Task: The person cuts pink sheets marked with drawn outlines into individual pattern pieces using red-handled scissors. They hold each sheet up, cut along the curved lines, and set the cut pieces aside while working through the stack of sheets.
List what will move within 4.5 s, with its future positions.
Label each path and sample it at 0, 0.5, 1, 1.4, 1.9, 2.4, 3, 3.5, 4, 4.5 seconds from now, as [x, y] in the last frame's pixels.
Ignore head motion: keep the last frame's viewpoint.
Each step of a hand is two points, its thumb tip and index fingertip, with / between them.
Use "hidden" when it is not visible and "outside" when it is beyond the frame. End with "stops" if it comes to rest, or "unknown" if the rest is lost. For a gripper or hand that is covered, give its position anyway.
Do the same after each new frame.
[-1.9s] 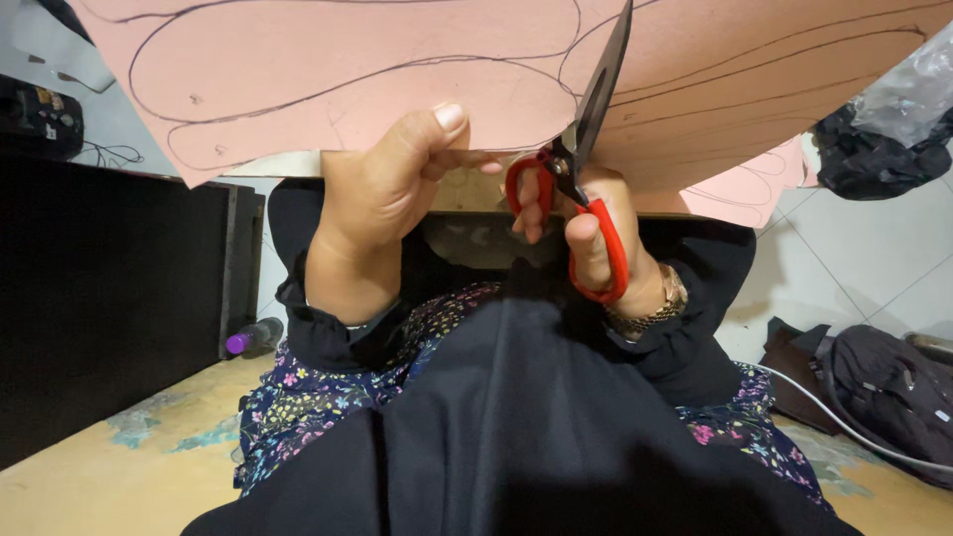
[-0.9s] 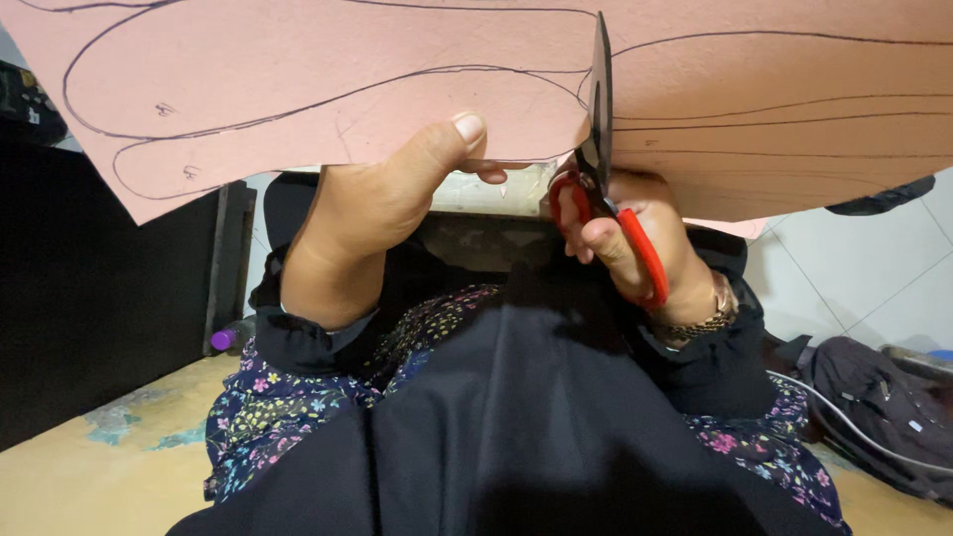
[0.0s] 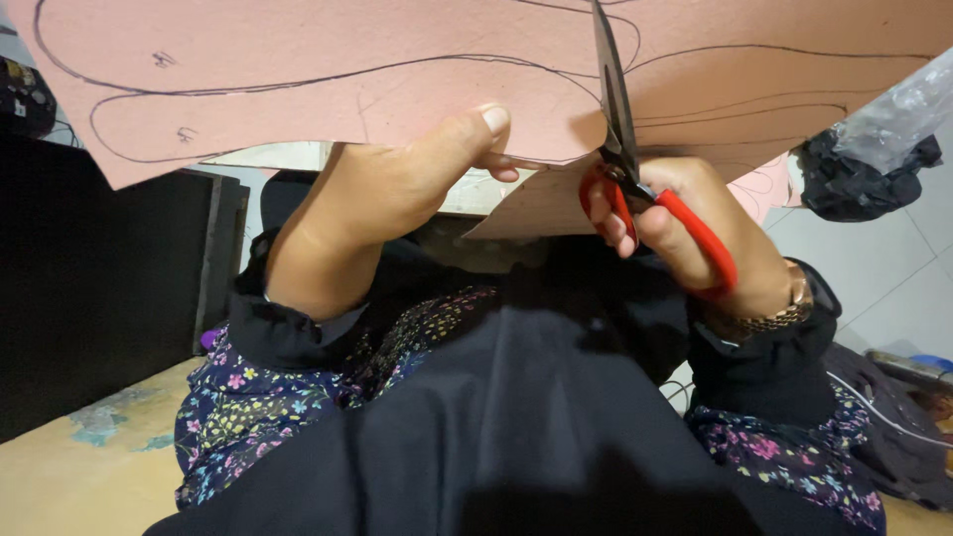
red-handled scissors: [625, 176] [625, 191] [635, 170] [620, 172] [606, 180] [606, 179] [593, 168] [694, 189] [623, 179] [647, 158]
pink sheet with a row of outlines: [335, 74] [373, 92] [389, 71] [396, 78] [380, 75] [404, 74] [409, 60] [407, 68] [385, 83] [417, 57]
left hand: [492, 121]/[503, 108] [507, 137]/[520, 136] [506, 116]/[523, 113] [499, 131]/[511, 152] [491, 146]/[500, 149] [496, 139]/[529, 137] [486, 120]/[507, 139] [381, 170]/[419, 88] [429, 144]/[469, 115] [456, 117]/[527, 111]
right hand: [651, 219]/[603, 225] [629, 229]/[606, 233] [654, 207]/[598, 210] [631, 195]/[566, 205] [613, 213]/[570, 241] [602, 216]/[562, 225] [578, 191]/[553, 207] [664, 233]/[666, 220] [626, 241]/[546, 218] [625, 194]/[563, 179]

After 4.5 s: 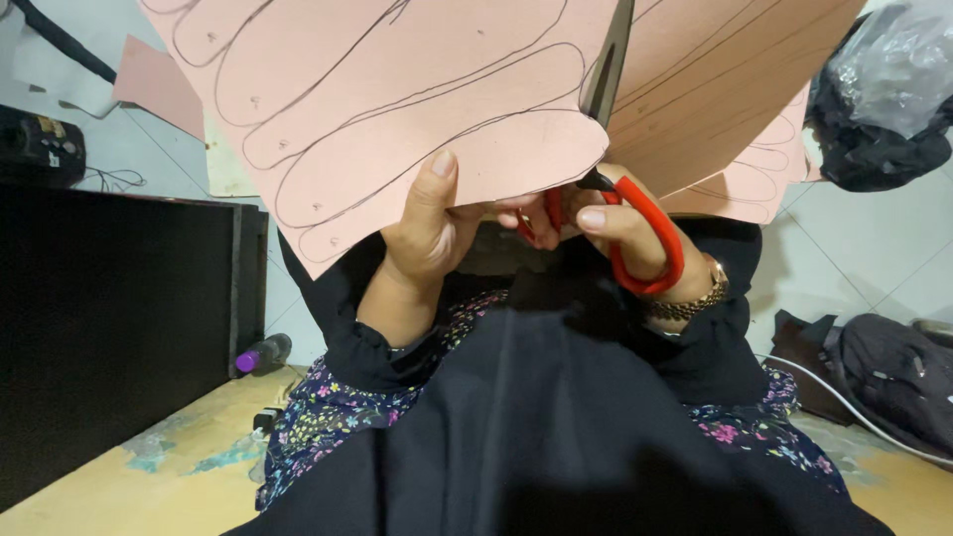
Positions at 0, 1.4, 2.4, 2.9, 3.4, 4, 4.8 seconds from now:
red-handled scissors: [599, 179] [589, 160] [594, 164] [602, 160] [610, 156] [608, 163] [661, 165]
pink sheet with a row of outlines: [395, 107] [367, 111] [353, 128] [367, 116] [396, 112] [416, 123] [440, 144]
left hand: [434, 155]/[497, 141] [460, 148]/[531, 146] [476, 164]/[498, 139] [455, 155]/[496, 147] [461, 145]/[504, 133] [469, 139]/[505, 123] [499, 167]/[544, 171]
right hand: [579, 213]/[531, 200] [552, 172]/[527, 187] [556, 162]/[547, 186] [586, 189]/[570, 210] [580, 178]/[558, 185] [573, 168]/[556, 180] [649, 195]/[633, 210]

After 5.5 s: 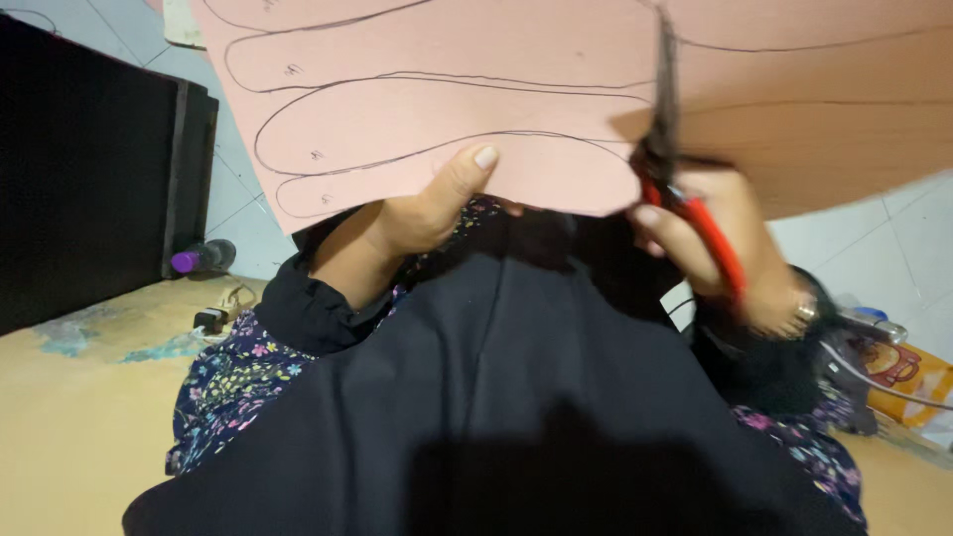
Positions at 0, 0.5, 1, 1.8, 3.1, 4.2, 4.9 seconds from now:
red-handled scissors: [660, 179] [688, 185] [671, 128] [690, 149] [530, 198] [555, 187] [561, 215]
pink sheet with a row of outlines: [432, 101] [468, 106] [455, 40] [442, 88] [350, 161] [411, 135] [414, 163]
left hand: [483, 154]/[524, 155] [524, 159]/[563, 170] [511, 119]/[550, 140] [594, 151]/[621, 148] [456, 208]/[496, 207] [269, 113]/[317, 82] [337, 168]/[332, 131]
right hand: [645, 217]/[647, 233] [677, 222]/[682, 237] [667, 172]/[654, 167] [670, 187]/[669, 203] [525, 224]/[520, 235] [523, 185]/[508, 194] [517, 208]/[499, 217]

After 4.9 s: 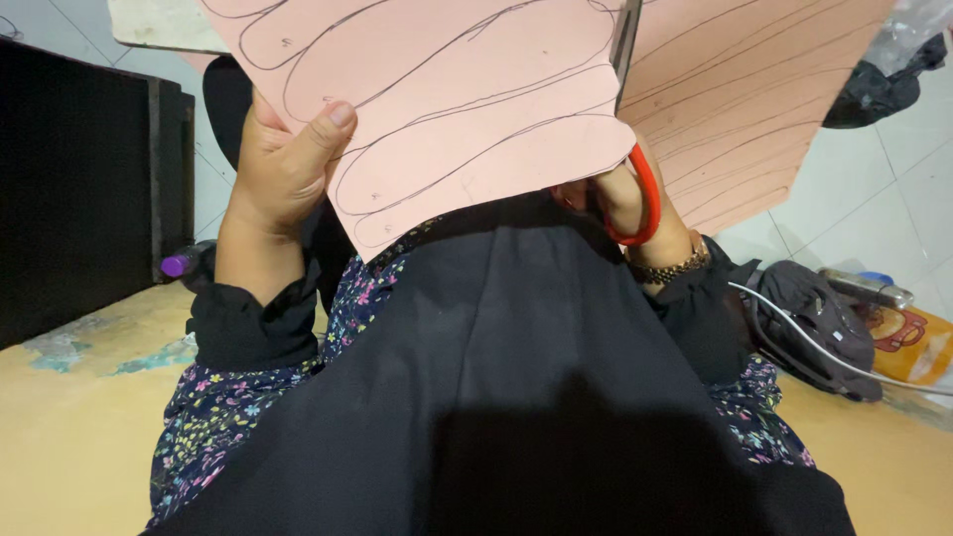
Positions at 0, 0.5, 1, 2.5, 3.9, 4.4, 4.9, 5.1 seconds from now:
red-handled scissors: [637, 156] [624, 173] [654, 138] [695, 117] [632, 176] [638, 174] [643, 164] [685, 161]
pink sheet with a row of outlines: [439, 101] [443, 107] [451, 96] [434, 90] [413, 143] [420, 143] [431, 136] [455, 132]
left hand: [342, 111]/[332, 61] [359, 124]/[344, 80] [346, 98]/[340, 61] [273, 74]/[276, 38] [259, 111]/[266, 109] [269, 109]/[272, 106] [301, 118]/[302, 59] [324, 137]/[321, 64]
right hand: [578, 151]/[551, 167] [572, 158]/[559, 169] [612, 140]/[591, 163] [669, 145]/[659, 163] [610, 229]/[612, 201] [613, 207]/[616, 212] [622, 207]/[598, 169] [652, 191]/[631, 143]

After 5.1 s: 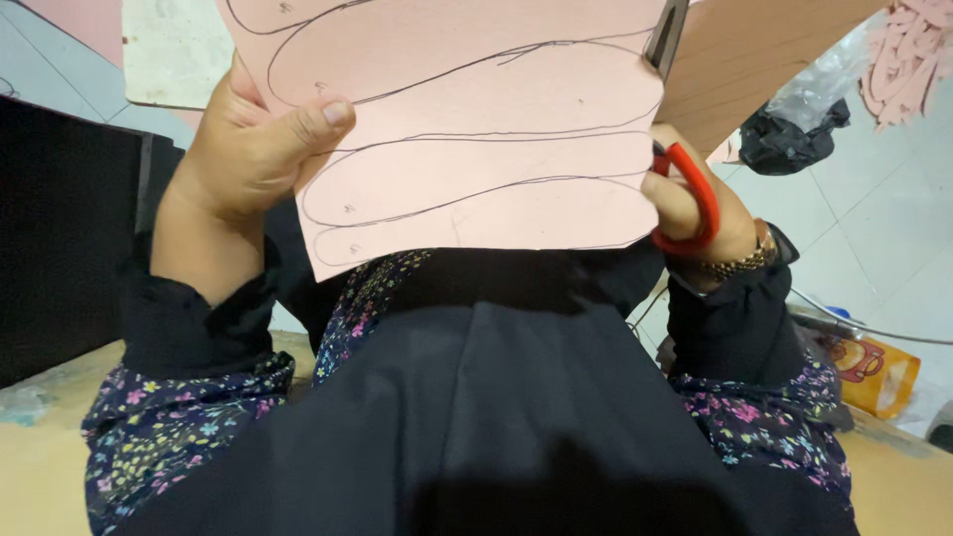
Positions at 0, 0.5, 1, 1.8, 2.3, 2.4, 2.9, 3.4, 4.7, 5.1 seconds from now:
red-handled scissors: [666, 153] [691, 153] [701, 227] [655, 213] hidden hidden hidden hidden [625, 171] [609, 164]
pink sheet with a row of outlines: [462, 116] [483, 98] [548, 51] [546, 30] [560, 9] outside [589, 16] [590, 46] [503, 148] [495, 157]
left hand: [341, 116]/[341, 50] [353, 106]/[356, 78] [411, 123]/[397, 65] [438, 156]/[427, 98] [458, 163]/[447, 102] [456, 158]/[448, 101] [477, 192]/[491, 158] [489, 195]/[501, 156] [414, 201]/[421, 157] [409, 192]/[410, 148]
right hand: [639, 180]/[616, 142] [659, 180]/[627, 143] [632, 127]/[622, 91] [594, 119]/[583, 90] [617, 155]/[607, 129] [618, 156]/[608, 131] [613, 163]/[601, 142] [608, 165]/[598, 147] [579, 161]/[566, 146] [578, 173]/[561, 164]

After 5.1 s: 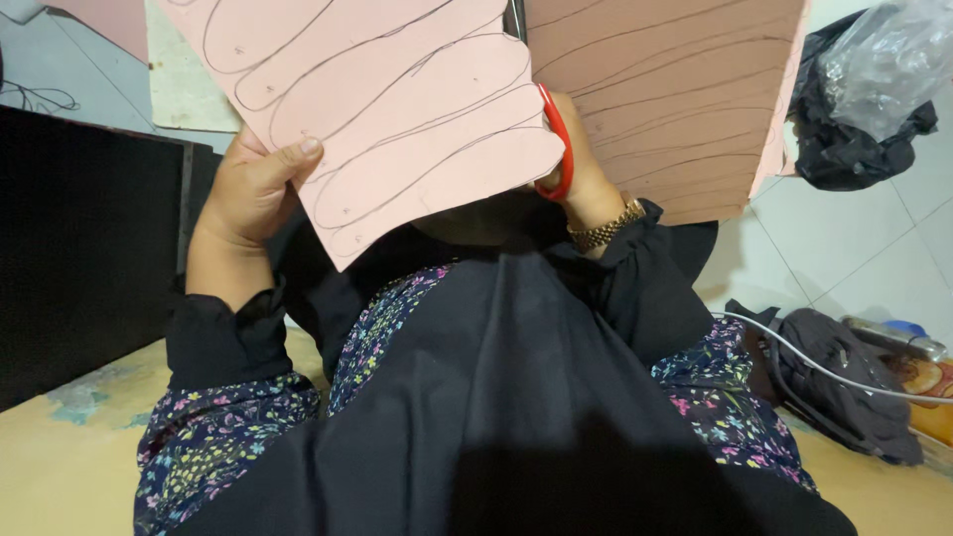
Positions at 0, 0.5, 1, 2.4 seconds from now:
red-handled scissors: [548, 107] [669, 88] [640, 115] [660, 146]
pink sheet with a row of outlines: [372, 89] [336, 67] [333, 75] [352, 75]
wide pink outlined sheet piece: hidden [592, 109] [592, 109] [626, 134]
left hand: [313, 144]/[318, 95] [292, 114]/[271, 79] [420, 133]/[391, 83] [612, 85]/[610, 56]
right hand: [509, 119]/[498, 112] [639, 88]/[627, 109] [616, 100]/[624, 124] [634, 145]/[650, 146]

